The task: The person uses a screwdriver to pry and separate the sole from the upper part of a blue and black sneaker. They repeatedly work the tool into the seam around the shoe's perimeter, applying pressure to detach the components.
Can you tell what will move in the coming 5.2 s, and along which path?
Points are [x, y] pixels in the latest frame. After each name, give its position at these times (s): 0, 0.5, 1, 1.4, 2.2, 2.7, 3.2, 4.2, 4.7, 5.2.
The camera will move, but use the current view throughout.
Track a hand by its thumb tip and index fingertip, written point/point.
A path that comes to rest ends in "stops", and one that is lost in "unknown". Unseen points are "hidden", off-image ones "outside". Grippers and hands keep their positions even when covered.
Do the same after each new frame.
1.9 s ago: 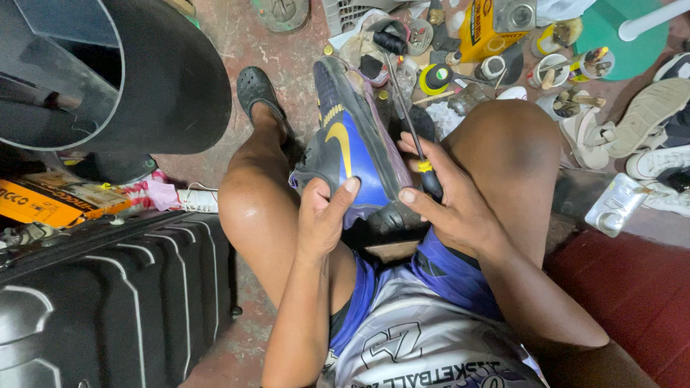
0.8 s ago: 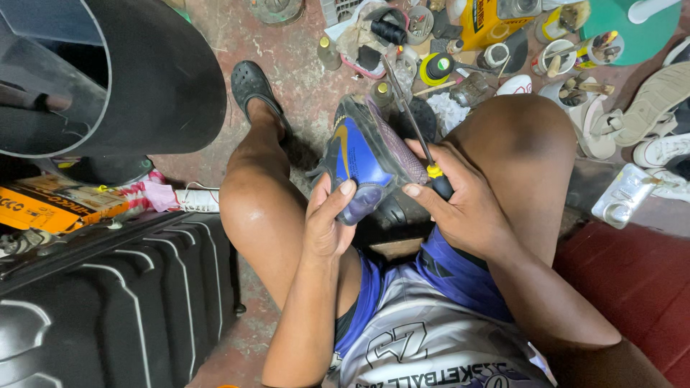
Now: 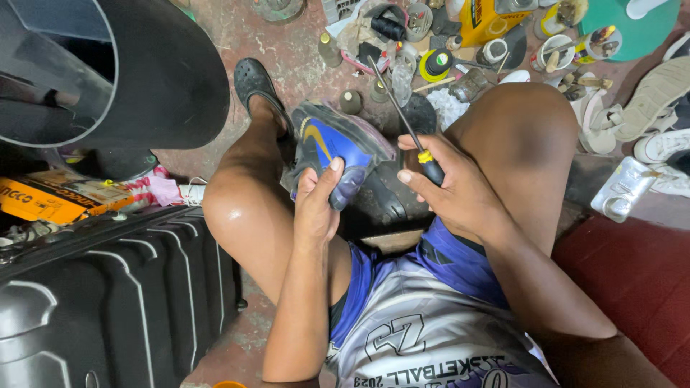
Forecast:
blue and black sneaker: [336, 151] [342, 148] [346, 150] [349, 151] [362, 132] [353, 127] hidden hidden hidden [342, 110]
long screwdriver with black and yellow handle: [418, 145] [427, 142] [419, 151] [419, 155] [503, 171] [518, 207] [572, 205] [580, 214] [560, 204] [565, 200]
left hand: [335, 165]/[340, 157] [343, 161]/[350, 154] [350, 161]/[357, 154] [350, 161]/[356, 154] [353, 138]/[357, 123] [348, 119]/[359, 112] [380, 88]/[387, 82] [398, 80]/[402, 72] [391, 89]/[397, 80] [340, 106]/[344, 89]
right hand: [402, 176]/[400, 144] [410, 171]/[405, 145] [406, 181]/[396, 155] [406, 185]/[396, 159] [488, 201]/[469, 159] [510, 254]/[489, 203] [556, 254]/[550, 203] [508, 249]/[630, 231] [541, 246]/[548, 194] [577, 222]/[545, 173]

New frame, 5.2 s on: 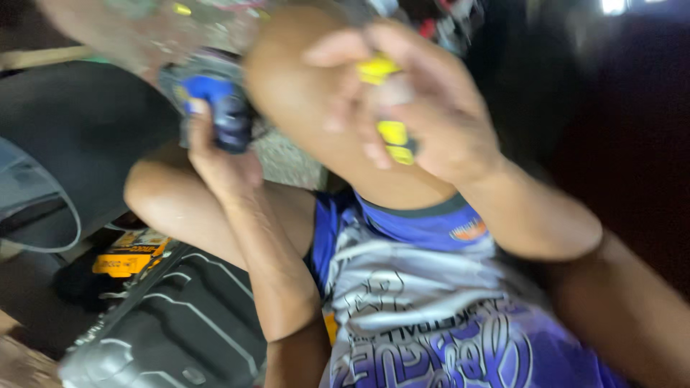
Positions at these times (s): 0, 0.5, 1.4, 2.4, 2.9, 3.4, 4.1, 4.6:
blue and black sneaker: [210, 102] [194, 134] [163, 153] [197, 120] [207, 122] [252, 104] [295, 100] [305, 100]
long screwdriver with black and yellow handle: [375, 67] [325, 79] [249, 35] [199, 10] outside [316, 90] [337, 94] [334, 94]
left hand: [194, 106]/[203, 79] [198, 140]/[201, 124] [174, 156]/[182, 157] [208, 120]/[220, 146] [228, 120]/[236, 144] [278, 87]/[283, 103] [320, 84]/[327, 103] [323, 79]/[334, 99]
right hand: [391, 92]/[341, 46] [344, 94]/[294, 72] [260, 54]/[247, 34] unknown

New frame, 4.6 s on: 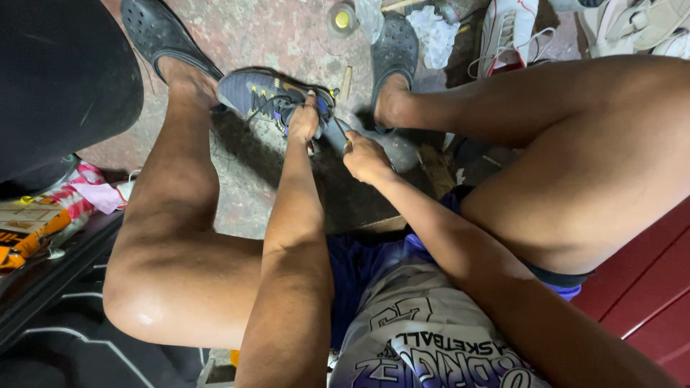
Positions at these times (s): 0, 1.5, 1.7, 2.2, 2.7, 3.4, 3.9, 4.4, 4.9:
blue and black sneaker: [275, 100] [283, 152] [277, 153] [274, 154] [280, 148] [281, 124] [280, 127] [286, 124] [285, 130]
long screwdriver with black and yellow handle: [345, 136] [332, 125] [351, 125] [321, 95] [330, 97] [524, 22] [471, 76] [412, 107] [357, 135]
small yellow-handled screwdriver: [334, 93] [334, 93] [334, 93] [340, 103] [345, 114] outside hidden hidden hidden
left hand: [310, 91]/[306, 112] [288, 130]/[300, 133] [286, 130]/[298, 139] [293, 131]/[302, 148] [296, 126]/[303, 142] [292, 101]/[301, 106] [301, 100]/[304, 109] [311, 110]/[311, 125] [317, 115]/[314, 128]
right hand: [349, 149]/[349, 136] [344, 139]/[334, 126] [347, 133]/[349, 124] [345, 110]/[329, 99] [351, 110]/[342, 100] [524, 32]/[518, 19] [481, 58]/[483, 41] [519, 88]/[528, 49] [359, 135]/[351, 126]

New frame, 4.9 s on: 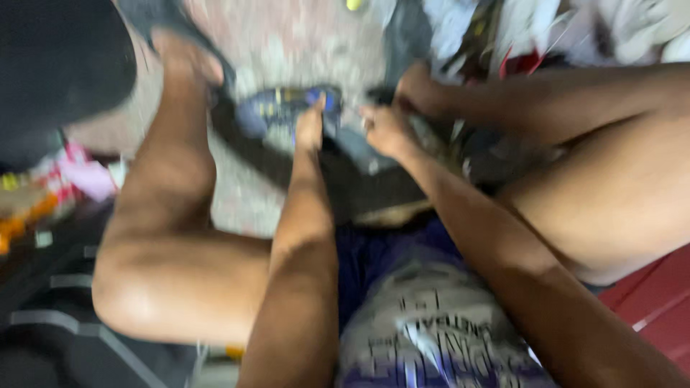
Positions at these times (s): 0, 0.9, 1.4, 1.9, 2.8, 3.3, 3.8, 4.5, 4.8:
long screwdriver with black and yellow handle: [364, 119] [353, 119] [352, 116] [359, 122] [350, 131] [355, 119] [354, 116] [359, 129] [362, 126]
left hand: [321, 97]/[317, 112] [323, 99]/[323, 112] [327, 103]/[330, 119] [317, 101]/[319, 114] [322, 101]/[323, 115] [316, 96]/[318, 107] [326, 101]/[322, 105] [323, 102]/[318, 114] [322, 103]/[323, 115]
right hand: [366, 119]/[358, 108] [361, 130]/[356, 121] [359, 130]/[355, 120] [367, 131]/[359, 122] [354, 137]/[350, 127] [361, 127]/[354, 114] [360, 131]/[352, 119] [366, 140]/[360, 127] [366, 136]/[360, 121]

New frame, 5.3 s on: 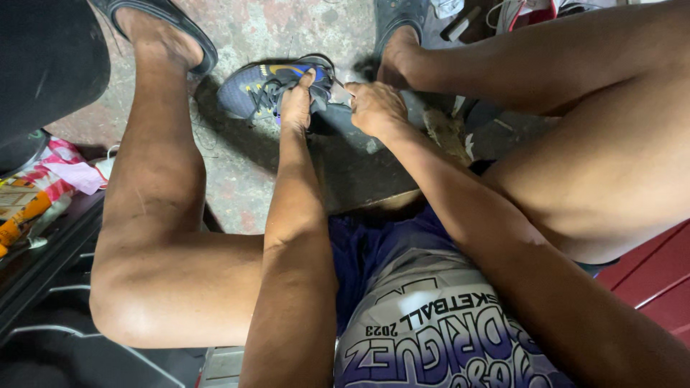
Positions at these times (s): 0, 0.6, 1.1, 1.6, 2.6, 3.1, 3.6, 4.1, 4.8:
blue and black sneaker: [273, 87] [275, 87] [274, 84] [275, 83] [275, 83] [276, 85] [278, 85] [277, 86] [290, 80]
left hand: [310, 71]/[313, 75] [314, 75]/[312, 80] [305, 65]/[308, 73] [309, 67]/[311, 83] [309, 67]/[314, 73] [311, 66]/[310, 72] [311, 65]/[311, 75] [306, 65]/[313, 73] [322, 72]/[320, 88]
right hand: [355, 104]/[346, 87] [345, 103]/[339, 93] [353, 101]/[345, 85] [357, 105]/[347, 87] [356, 103]/[347, 85] [358, 105]/[347, 87] [345, 94]/[339, 83] [355, 104]/[345, 84] [345, 86]/[341, 71]

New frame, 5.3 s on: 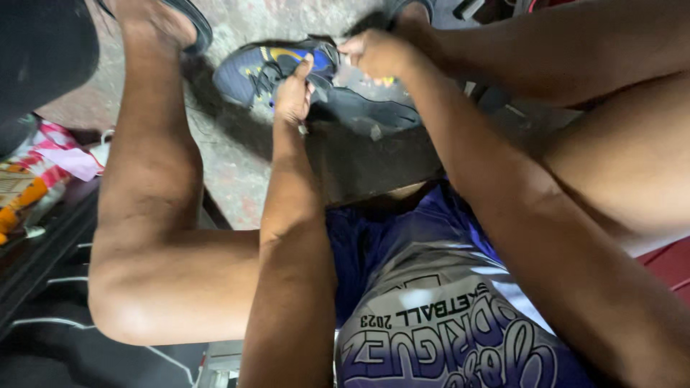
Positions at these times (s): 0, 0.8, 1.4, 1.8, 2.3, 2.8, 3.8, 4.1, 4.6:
blue and black sneaker: [274, 72] [264, 72] [267, 72] [267, 70] [272, 69] [269, 65] [270, 73] [281, 96] [261, 176]
long screwdriver with black and yellow handle: [354, 56] [340, 74] [339, 69] [341, 70] [342, 87] [342, 67] [348, 75] [354, 92] [446, 240]
left hand: [308, 59]/[310, 75] [274, 38]/[284, 50] [299, 41]/[300, 57] [301, 43]/[301, 59] [306, 44]/[305, 54] [294, 32]/[295, 44] [300, 47]/[295, 61] [277, 79]/[288, 72] [286, 177]/[288, 147]
right hand: [355, 62]/[340, 54] [349, 84]/[341, 63] [345, 80]/[336, 63] [349, 81]/[341, 64] [343, 84]/[337, 71] [344, 71]/[336, 54] [340, 68]/[332, 58] [357, 98]/[336, 82] [481, 261]/[427, 224]

